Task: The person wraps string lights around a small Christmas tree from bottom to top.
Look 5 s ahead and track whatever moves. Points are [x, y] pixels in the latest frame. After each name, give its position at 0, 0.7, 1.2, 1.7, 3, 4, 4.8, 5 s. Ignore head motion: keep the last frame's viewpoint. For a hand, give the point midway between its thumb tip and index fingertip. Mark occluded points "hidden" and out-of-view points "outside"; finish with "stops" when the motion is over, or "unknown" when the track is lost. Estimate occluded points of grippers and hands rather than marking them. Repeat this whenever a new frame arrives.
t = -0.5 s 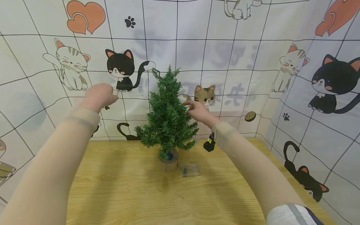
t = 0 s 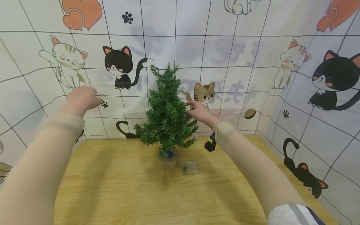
string lights: [129, 102] [119, 105] [125, 98] [130, 92] [159, 94] [174, 87] [172, 78] [172, 77]
left hand: [96, 102] [72, 98] [63, 79] [77, 69] unknown
right hand: [187, 107] [188, 108] [195, 92] [186, 80] [164, 94] [179, 85] [182, 83] [184, 83]

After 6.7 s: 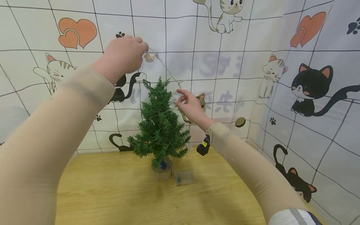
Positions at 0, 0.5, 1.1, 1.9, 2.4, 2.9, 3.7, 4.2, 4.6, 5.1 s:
string lights: [174, 77] [173, 80] [170, 87] [171, 80] [166, 90] [158, 102] [158, 103] [159, 104] [164, 92] [165, 89]
left hand: [144, 52] [146, 59] [138, 71] [146, 61] [140, 74] unknown
right hand: [179, 96] [178, 98] [175, 99] [178, 97] [174, 102] [170, 107] [176, 101] [174, 91] [167, 82] [176, 76]

